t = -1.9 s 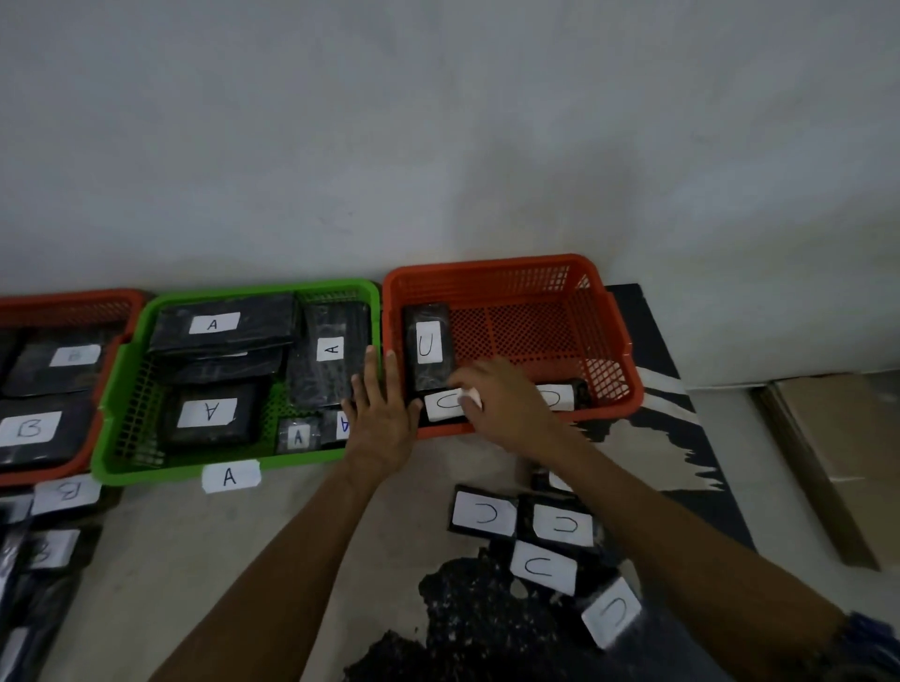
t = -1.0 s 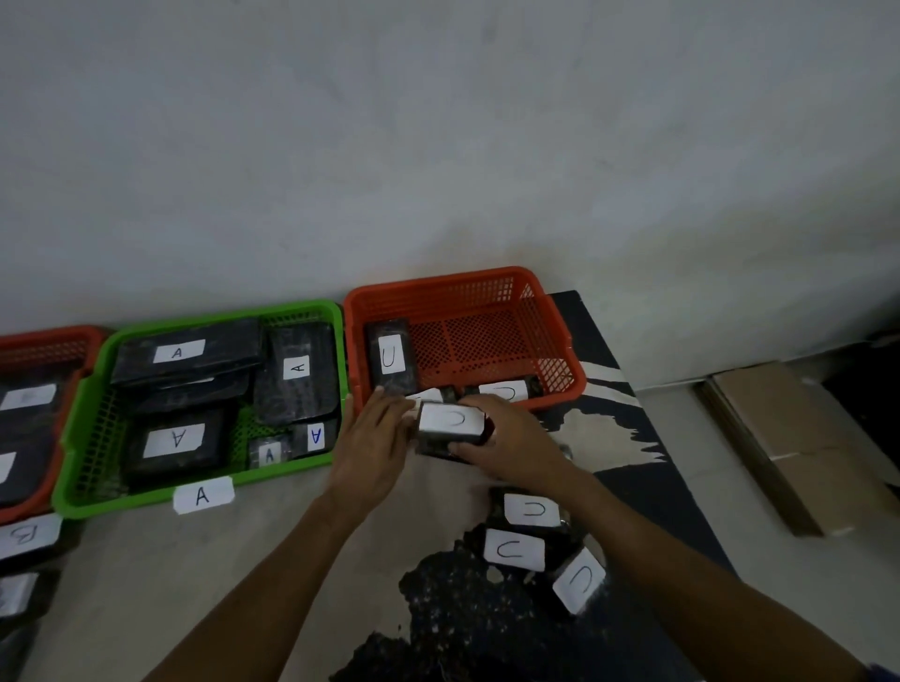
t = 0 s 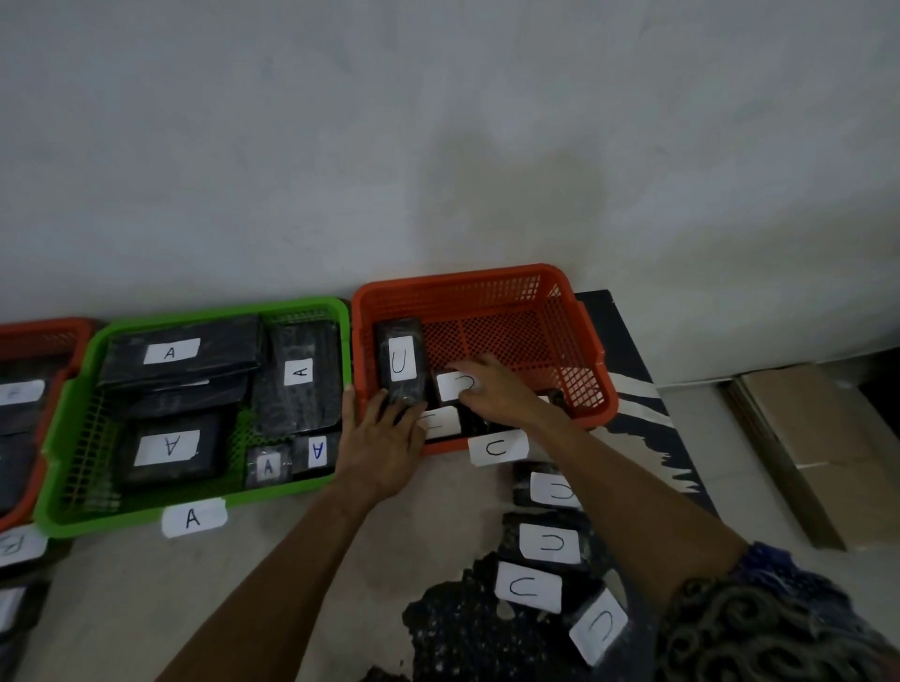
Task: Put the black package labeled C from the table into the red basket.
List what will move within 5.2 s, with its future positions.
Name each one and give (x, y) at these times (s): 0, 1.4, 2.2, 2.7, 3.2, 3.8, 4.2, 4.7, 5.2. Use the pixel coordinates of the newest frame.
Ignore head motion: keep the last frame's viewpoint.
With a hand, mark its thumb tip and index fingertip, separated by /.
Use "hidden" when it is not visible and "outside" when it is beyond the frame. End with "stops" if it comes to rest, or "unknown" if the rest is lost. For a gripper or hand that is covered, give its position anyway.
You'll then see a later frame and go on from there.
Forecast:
small black package labeled C: (547, 487) (570, 482) (461, 330) (442, 338) stops
small black package labeled C: (547, 541) (547, 541) (547, 541) (547, 541) (547, 541) (578, 514) (519, 365) (527, 345) (523, 377)
left hand: (421, 421)/(419, 397) (458, 448)/(445, 403) (417, 419)/(405, 389) (420, 423)/(410, 403) (544, 538)/(550, 517) (563, 536)/(562, 506) (512, 388)/(502, 380) (515, 350)/(512, 341) (503, 383)/(508, 351)
right hand: (462, 393)/(449, 361) (587, 498)/(598, 483) (473, 332)/(488, 338) (481, 353)/(477, 345) (607, 502)/(594, 491) (623, 493)/(606, 488) (600, 377)/(589, 371) stops

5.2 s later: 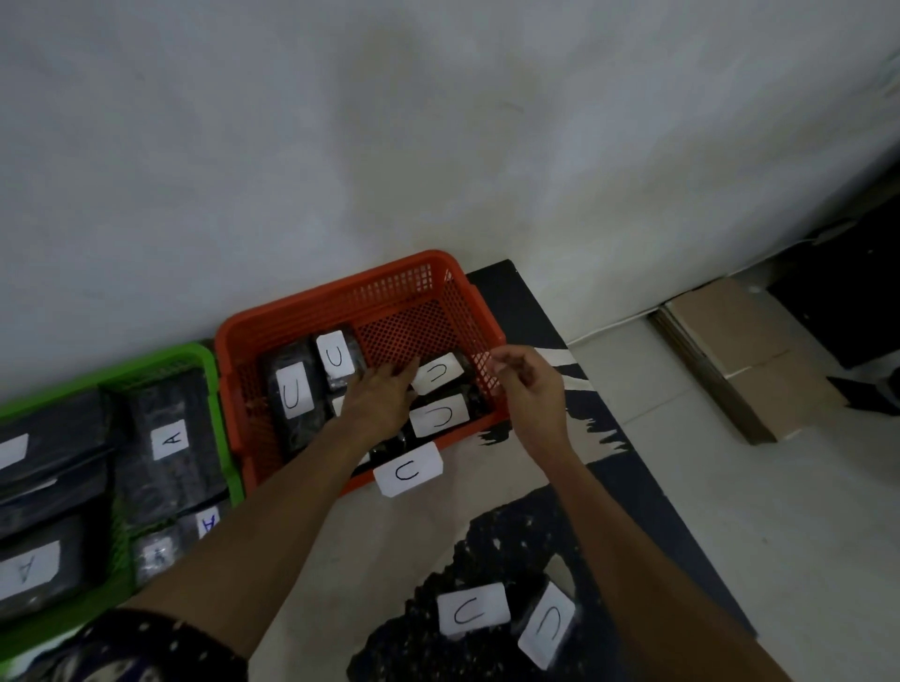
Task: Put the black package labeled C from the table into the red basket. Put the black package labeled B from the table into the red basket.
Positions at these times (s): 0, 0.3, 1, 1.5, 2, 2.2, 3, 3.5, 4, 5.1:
small black package labeled C: (472, 609) (472, 609) (479, 608) (445, 590) (377, 450) (334, 404) (329, 399) (375, 326) (410, 335) (408, 338)
small black package labeled C: (546, 624) (546, 624) (542, 629) (538, 588) (452, 412) (425, 370) (376, 343) stops
left hand: (413, 389)/(412, 353) (406, 401)/(415, 379) (468, 616)/(475, 578) (437, 619)/(432, 564) (369, 488)/(351, 440) (333, 436)/(310, 401) (332, 425)/(302, 400) (344, 424)/(294, 386) (344, 427)/(321, 400) (330, 466)/(336, 458)
right hand: (499, 362)/(492, 357) (503, 383)/(489, 369) (539, 641)/(523, 574) (539, 590)/(536, 555) (466, 408)/(467, 387) (435, 371)/(435, 351) (387, 331)/(400, 332) (381, 333)/(392, 315) (409, 336)/(418, 331) (383, 481)/(366, 451)

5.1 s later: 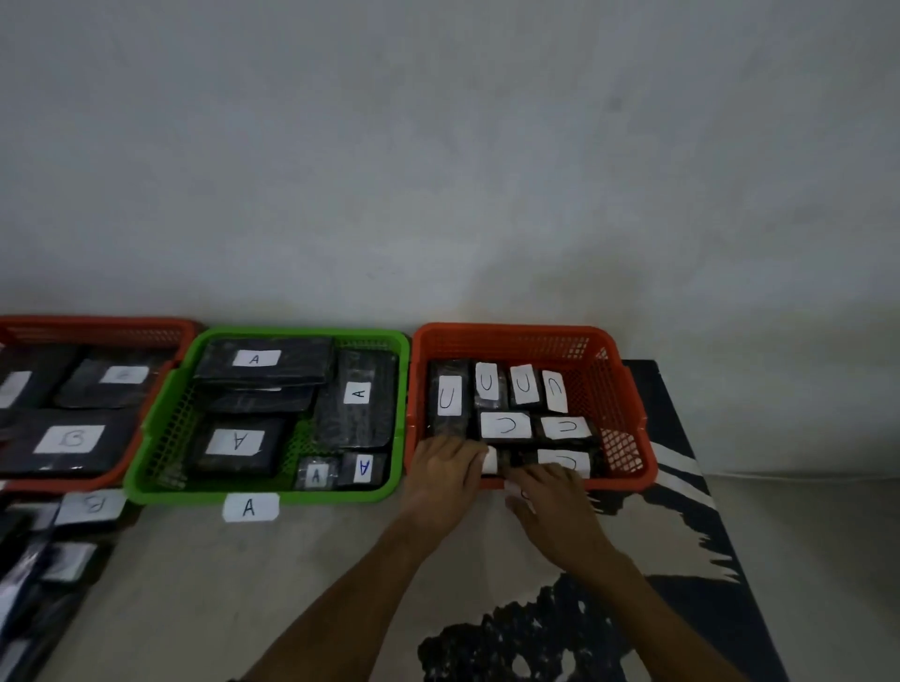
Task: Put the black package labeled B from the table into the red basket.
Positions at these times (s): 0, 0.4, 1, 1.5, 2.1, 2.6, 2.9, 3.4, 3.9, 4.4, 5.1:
medium black package labeled B: hidden outside outside outside outside outside outside outside (4, 529) stops
left hand: (474, 461)/(480, 457) (387, 535)/(403, 515) (105, 591)/(129, 551) outside outside outside outside outside outside outside outside
right hand: (508, 495)/(499, 465) (454, 510)/(445, 479) (190, 579)/(163, 577) outside outside outside outside outside outside/(6, 527) outside outside

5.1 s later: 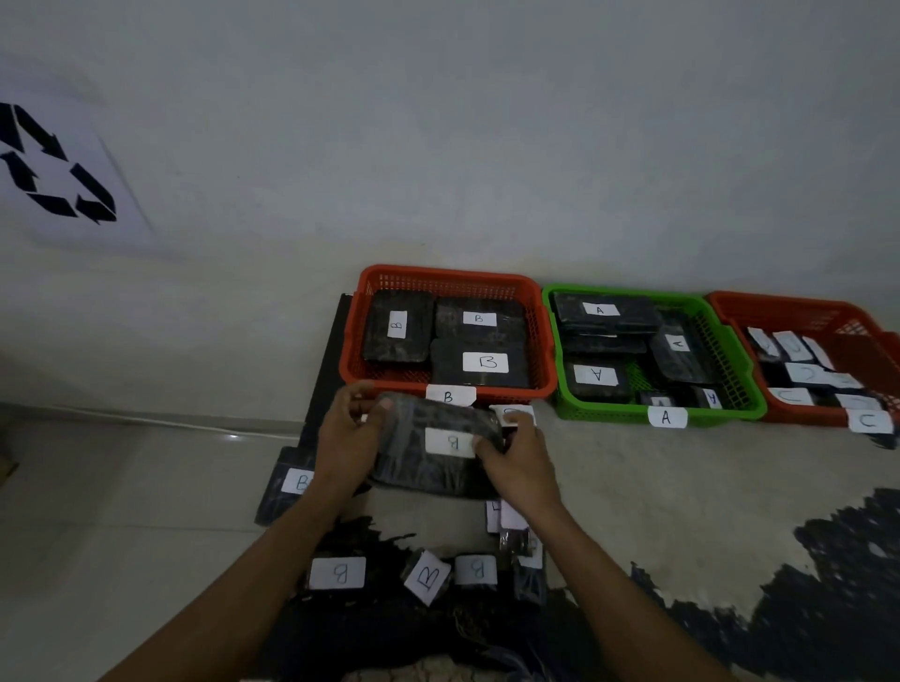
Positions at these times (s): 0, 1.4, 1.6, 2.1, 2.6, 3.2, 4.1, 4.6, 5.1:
medium black package labeled B: (444, 428) (444, 428) (444, 428) (444, 428) (444, 425) (428, 395) (417, 310) (392, 317) (392, 317)
large black package labeled B: (437, 446) (481, 300) stops
left hand: (384, 398)/(377, 382) (430, 367)/(413, 354) (430, 366)/(414, 356) (406, 367)/(411, 359) (399, 423)/(398, 432) (386, 371)/(379, 365) (376, 361)/(353, 332) (380, 357)/(354, 330) (372, 416)/(373, 403)
right hand: (473, 437)/(494, 419) (502, 333)/(484, 311) (503, 330)/(490, 309) (495, 381)/(487, 372) (476, 425)/(478, 414) (466, 394)/(465, 384) (424, 322)/(438, 308) (404, 334)/(400, 317) (462, 412)/(453, 417)

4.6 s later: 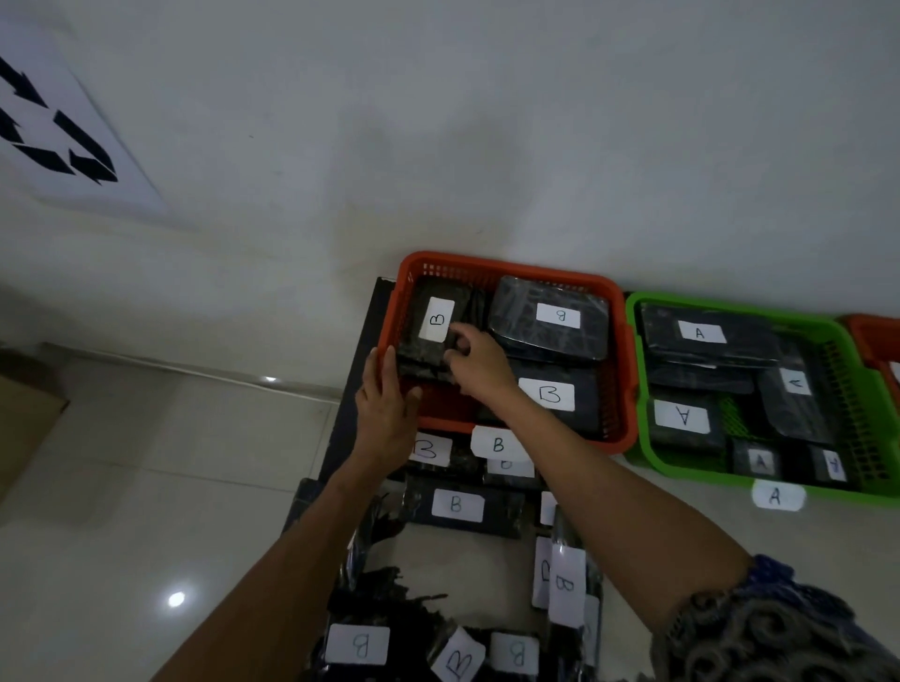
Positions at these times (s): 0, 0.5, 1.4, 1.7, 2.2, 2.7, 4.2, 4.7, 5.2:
slim flat black package labeled B: (463, 508) (463, 508) (492, 485) (503, 435) (542, 374) (548, 309) (541, 410) stops
wide flat black package labeled B: (301, 506) (301, 506) (301, 506) (301, 506) (301, 506) (301, 506) (301, 506) (301, 506) (313, 563)
left hand: (419, 385)/(390, 345) (406, 459)/(407, 444) (449, 461)/(447, 453) (442, 402)/(440, 393) (432, 384)/(413, 349) (435, 389)/(413, 352) (437, 393)/(422, 365) (422, 478)/(437, 464) (357, 516)/(375, 506)
right hand: (449, 353)/(446, 327) (517, 475)/(504, 480) (518, 491)/(526, 473) (560, 445)/(560, 435) (589, 384)/(586, 370) (548, 341)/(560, 305) (568, 430)/(570, 409) (578, 543)/(599, 536) (563, 558)/(581, 543)

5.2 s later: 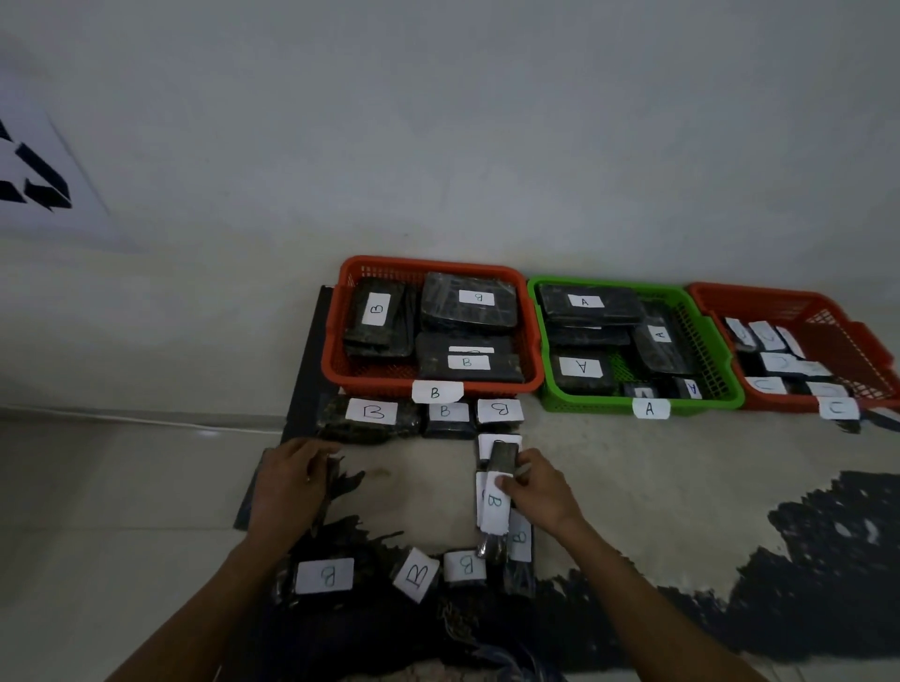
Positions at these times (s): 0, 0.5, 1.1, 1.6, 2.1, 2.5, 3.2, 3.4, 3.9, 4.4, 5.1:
long narrow black package labeled B: (496, 502) (453, 485) (449, 496) stops
wide flat black package labeled B: (281, 492) (322, 496) (348, 499) stops
thick oblong black package labeled B: (368, 416) (368, 416) (378, 419) (379, 418) (389, 415) (397, 398) (470, 326) (468, 328) (469, 322) (471, 327) (474, 328)
left hand: (318, 464)/(333, 453) (327, 467)/(296, 449) (364, 442)/(335, 399) (359, 446)/(343, 403) (372, 442)/(358, 399) (376, 425)/(367, 378) (430, 344)/(425, 333) (430, 346)/(423, 339) (436, 369)/(423, 348) (440, 363)/(419, 347) (432, 402)/(436, 387)
right hand: (497, 479)/(511, 467) (454, 464)/(461, 457) (449, 454)/(448, 445) (448, 440)/(448, 434) (447, 407)/(455, 405) (434, 391)/(442, 380) (492, 326)/(505, 304) (474, 337)/(480, 316) (479, 331)/(483, 308) (486, 338)/(483, 309) (524, 411)/(518, 401)

